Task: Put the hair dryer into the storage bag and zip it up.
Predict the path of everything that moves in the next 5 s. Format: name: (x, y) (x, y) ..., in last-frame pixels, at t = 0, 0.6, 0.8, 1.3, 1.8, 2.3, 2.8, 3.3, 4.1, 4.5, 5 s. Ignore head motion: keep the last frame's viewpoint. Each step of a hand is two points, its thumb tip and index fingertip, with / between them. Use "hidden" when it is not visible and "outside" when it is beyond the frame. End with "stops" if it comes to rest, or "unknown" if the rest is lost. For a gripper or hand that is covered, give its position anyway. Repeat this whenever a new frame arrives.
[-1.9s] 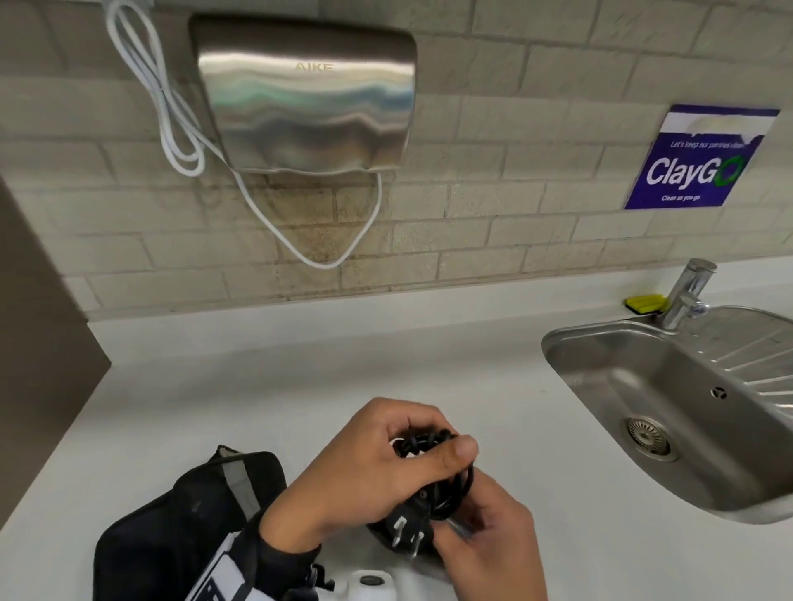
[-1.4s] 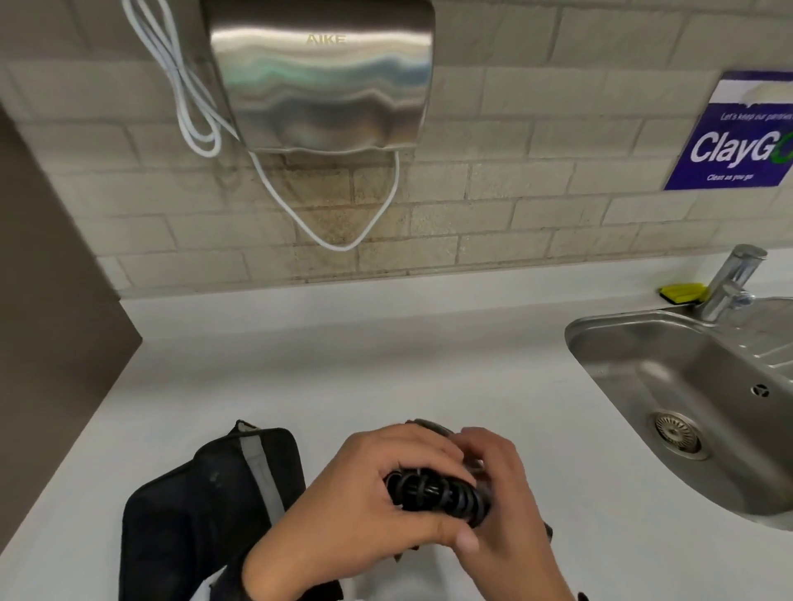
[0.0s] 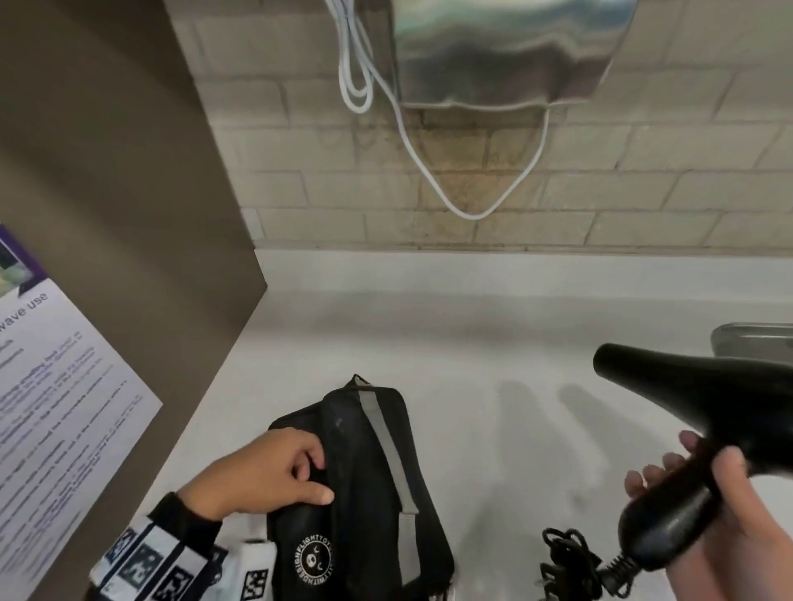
black hair dryer with cord: (719, 427) (692, 461) (615, 462) (703, 421) (518, 398) (503, 435) (466, 446) (523, 442) (397, 417) (382, 420) (374, 458)
black zippered storage bag: (357, 496) (380, 496) (380, 525) (420, 501) (418, 520) (394, 531) (390, 525) (422, 506) (397, 475) (395, 466) (389, 456)
left hand: (335, 501)/(326, 472) (399, 508)/(435, 459) (372, 516)/(422, 469) (401, 451)/(405, 450) (407, 546)/(347, 550) (372, 423)/(357, 435) (389, 420)/(389, 423) (350, 412)/(386, 381) (283, 471)/(326, 381) (275, 481)/(312, 388) unknown
right hand: (764, 484)/(678, 433) outside/(569, 583) (550, 538)/(544, 459) (616, 437)/(608, 396) (499, 487)/(501, 459) (476, 525)/(471, 492) (449, 588)/(459, 470) (515, 572)/(511, 457) (429, 462)/(418, 436) (428, 450)/(407, 426) unknown

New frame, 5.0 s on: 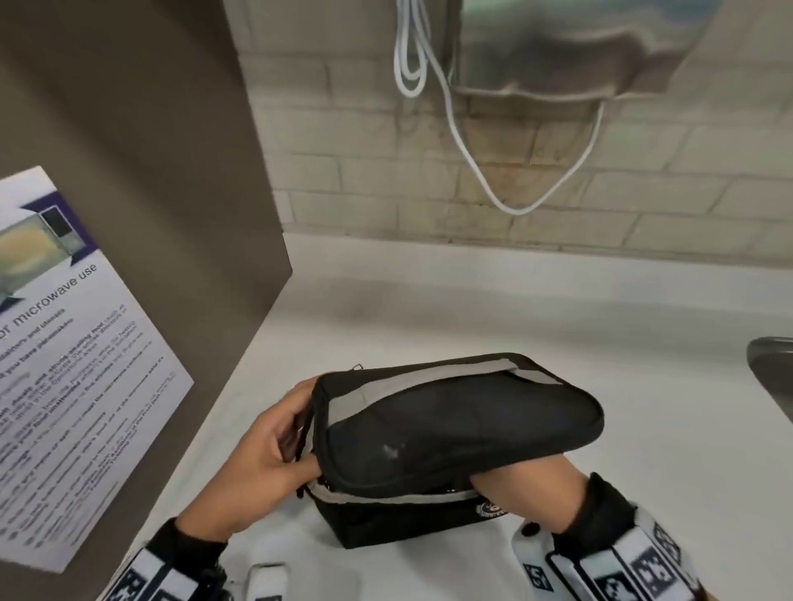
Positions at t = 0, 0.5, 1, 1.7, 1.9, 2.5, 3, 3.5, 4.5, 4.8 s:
black hair dryer with cord: (415, 451) (404, 488) (402, 489) (399, 490) (395, 489) hidden hidden hidden hidden hidden
black zippered storage bag: (440, 451) (435, 440) (443, 446) (451, 442) (448, 444) (445, 453) (461, 457) (433, 455) (436, 446) (439, 440)

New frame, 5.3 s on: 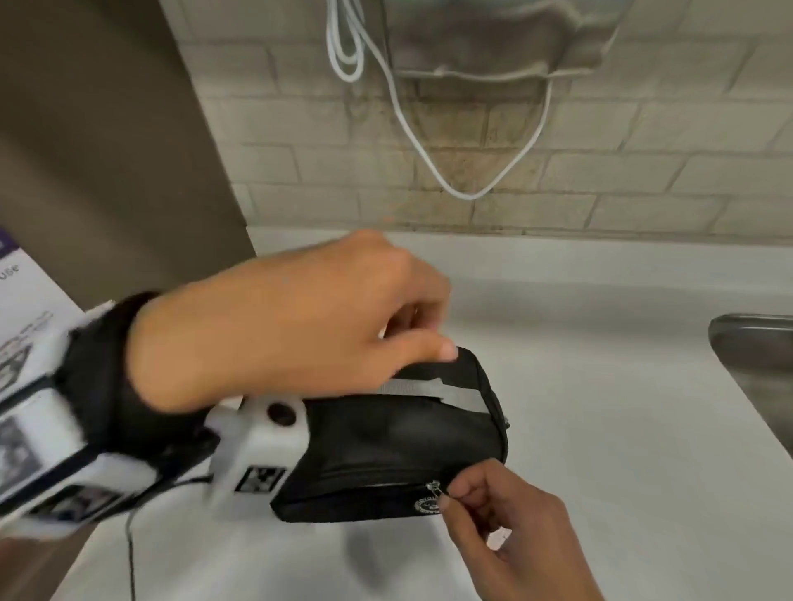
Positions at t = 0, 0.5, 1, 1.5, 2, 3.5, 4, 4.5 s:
black zippered storage bag: (378, 440) (372, 431) (367, 436) (375, 433) (378, 425) (387, 438) (388, 467) (379, 446)
left hand: (465, 353)/(417, 347) (431, 504)/(446, 533) (419, 528)/(412, 540) (238, 504)/(250, 501) (228, 475)/(233, 493) (231, 421)/(243, 424) (230, 568)/(238, 484) (297, 521)/(284, 473)
right hand: (441, 517)/(451, 518) (430, 557)/(441, 536) (452, 482)/(450, 468) (466, 464)/(468, 462) (301, 510)/(307, 486) (271, 526)/(271, 532) (544, 428)/(528, 392) (450, 516)/(449, 429)

